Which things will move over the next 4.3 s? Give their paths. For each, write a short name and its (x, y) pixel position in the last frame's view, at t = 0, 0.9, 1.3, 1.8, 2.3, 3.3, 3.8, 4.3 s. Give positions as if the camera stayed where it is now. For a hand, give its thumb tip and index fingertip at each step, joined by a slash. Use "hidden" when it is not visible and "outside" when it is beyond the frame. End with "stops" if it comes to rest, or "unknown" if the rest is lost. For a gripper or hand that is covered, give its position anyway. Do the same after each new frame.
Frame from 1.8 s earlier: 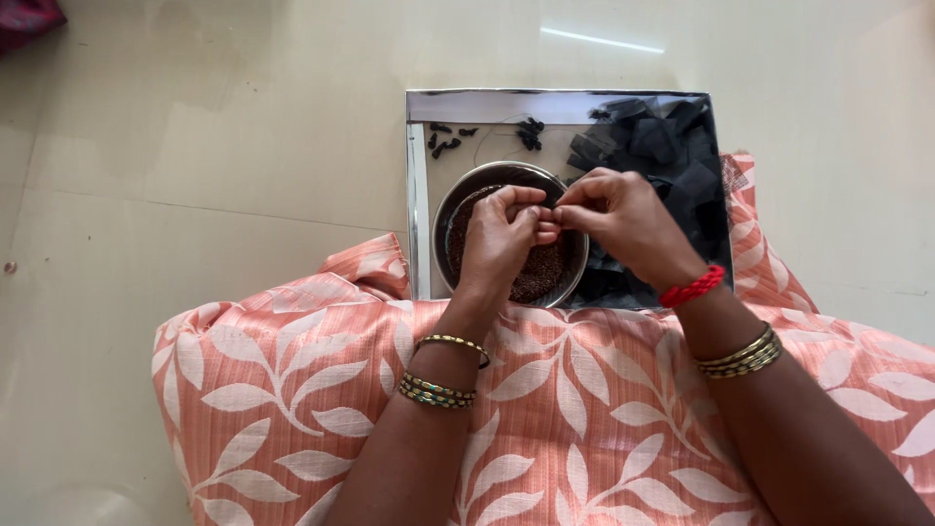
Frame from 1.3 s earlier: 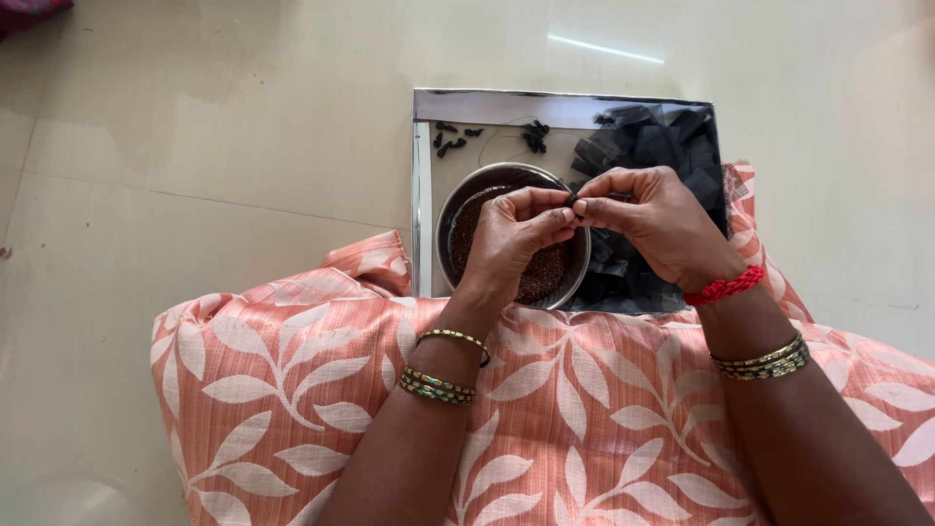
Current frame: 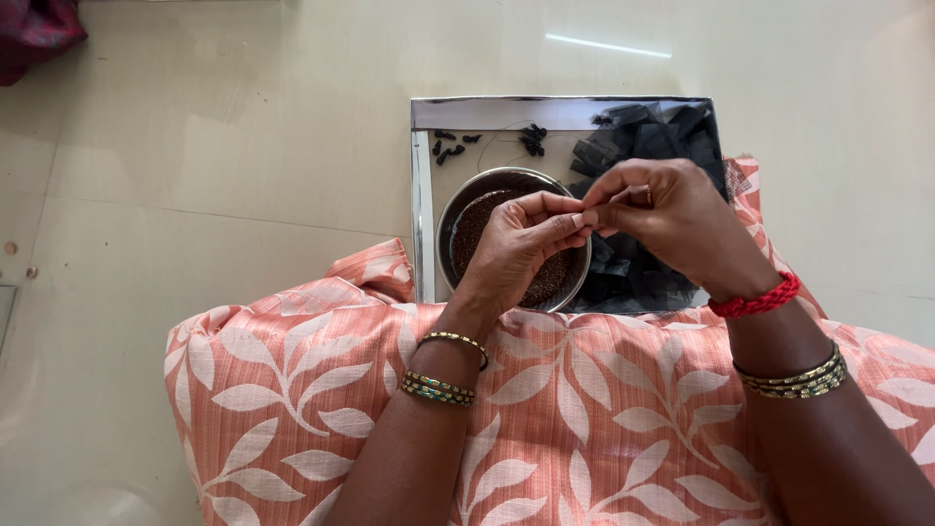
small black mesh fabric piece: (586, 213) (579, 207) (568, 212) (581, 205) (571, 213) (596, 204) (569, 200) (601, 207)
left hand: (574, 214)/(584, 208) (566, 211)/(573, 205) (548, 205)/(552, 203) (565, 208)/(572, 203) (551, 204)/(559, 202) (588, 214)/(587, 208) (552, 201)/(557, 200) (591, 213)/(596, 200)
right hand: (596, 212)/(586, 208) (589, 210)/(583, 202) (572, 229)/(555, 194) (587, 208)/(594, 201) (577, 226)/(559, 196) (602, 199)/(605, 218) (575, 219)/(566, 185) (604, 199)/(605, 214)

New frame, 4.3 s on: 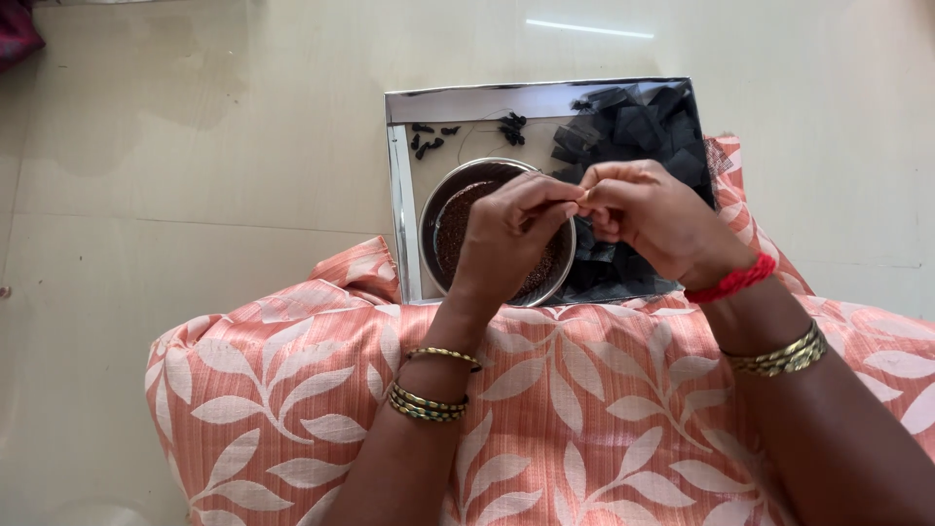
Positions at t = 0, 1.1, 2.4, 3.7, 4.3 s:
small black mesh fabric piece: (581, 200) (562, 197) (563, 199) (563, 187) (551, 193)
left hand: (571, 207)/(575, 193) (556, 203)/(559, 193) (556, 204)/(545, 180) (552, 191)/(557, 172) (530, 185)/(529, 167)
right hand: (584, 191)/(585, 207) (571, 208)/(575, 192) (573, 205)/(572, 192) (576, 197)/(578, 187) (548, 210)/(543, 174)

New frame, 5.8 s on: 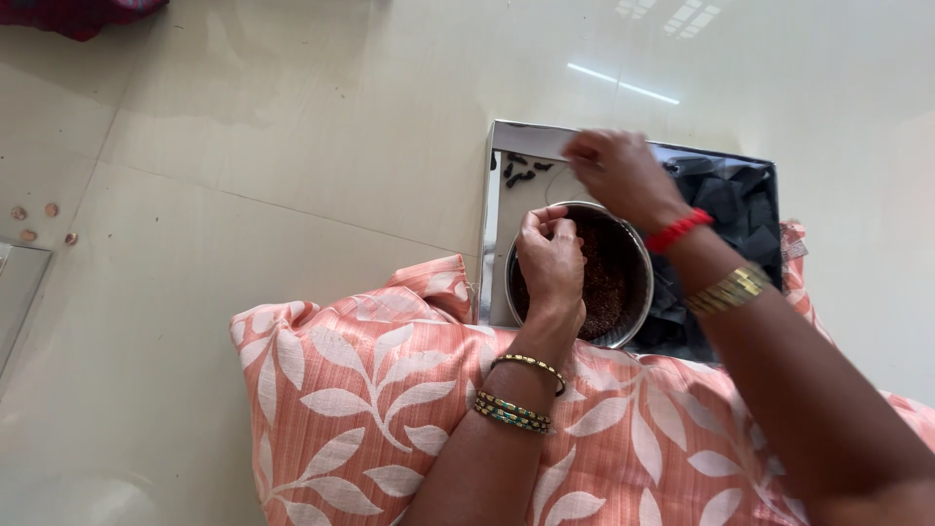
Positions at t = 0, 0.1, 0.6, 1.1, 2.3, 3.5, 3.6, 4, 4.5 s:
small black mesh fabric piece: hidden hidden hidden (663, 231) (583, 240) (609, 247) (611, 245) (599, 238) (590, 228)
left hand: (568, 219)/(567, 210) (579, 220)/(579, 212) (597, 236)/(600, 233) (642, 243)/(636, 229) (580, 220)/(583, 218) (601, 246)/(624, 233) (602, 244)/(624, 233) (586, 232)/(604, 220) (577, 227)/(593, 213)
right hand: (569, 161)/(565, 159) (619, 190)/(628, 191) (676, 258)/(669, 248) (682, 226)/(668, 226) (603, 281)/(602, 283) (627, 248)/(616, 233) (633, 242)/(622, 231) (644, 237)/(638, 232) (601, 272)/(607, 275)

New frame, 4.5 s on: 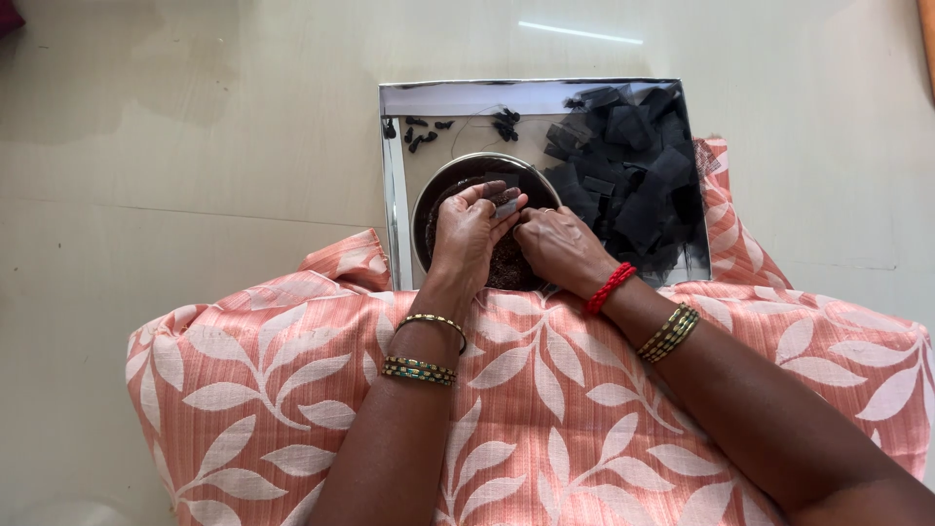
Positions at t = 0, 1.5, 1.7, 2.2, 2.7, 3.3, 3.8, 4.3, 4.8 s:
small black mesh fabric piece: (504, 200) (525, 210) (525, 210) (525, 209) (525, 210) (521, 210) (524, 212) (524, 203) (545, 188)
left hand: (490, 201)/(506, 184) (517, 213)/(539, 204) (520, 213)/(538, 204) (516, 207)/(535, 199) (519, 210)/(538, 202) (519, 208)/(537, 201) (520, 207)/(541, 201) (512, 188)/(538, 186) (527, 185)/(541, 180)
right hand: (523, 242)/(530, 245) (535, 198)/(536, 195) (533, 202)/(530, 195) (539, 203)/(533, 193) (533, 203)/(535, 196) (532, 208)/(526, 200) (530, 225)/(525, 208) (533, 210)/(532, 202) (557, 191)/(548, 185)

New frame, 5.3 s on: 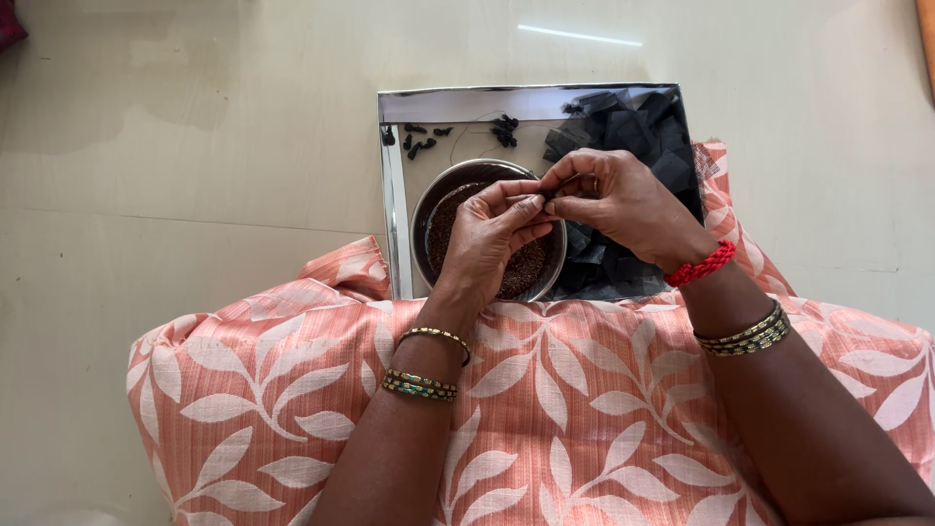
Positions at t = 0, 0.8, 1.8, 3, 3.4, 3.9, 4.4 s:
right hand: (548, 205)/(539, 193) (548, 209)/(530, 181) (544, 212)/(552, 192) (559, 203)/(542, 189) (557, 217)/(536, 191) (566, 196)/(563, 196) (560, 206)/(545, 181)

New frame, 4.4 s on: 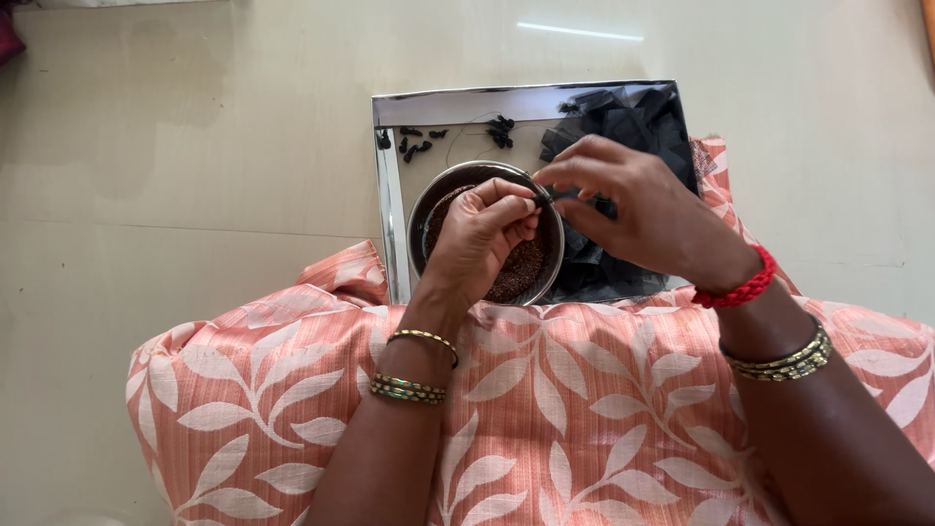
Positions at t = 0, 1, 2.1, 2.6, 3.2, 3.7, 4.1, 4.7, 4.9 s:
left hand: (526, 200)/(528, 196) (553, 207)/(552, 202) (550, 213)/(544, 168) (530, 206)/(532, 196) (544, 207)/(537, 184) (539, 204)/(535, 193) (544, 204)/(537, 187) (530, 205)/(532, 194) (549, 209)/(543, 197)
right hand: (556, 205)/(541, 180) (558, 200)/(558, 213) (564, 197)/(565, 214) (551, 220)/(544, 202) (551, 202)/(546, 206) (555, 213)/(559, 204) (558, 201)/(551, 215) (548, 214)/(538, 198) (560, 202)/(560, 193)

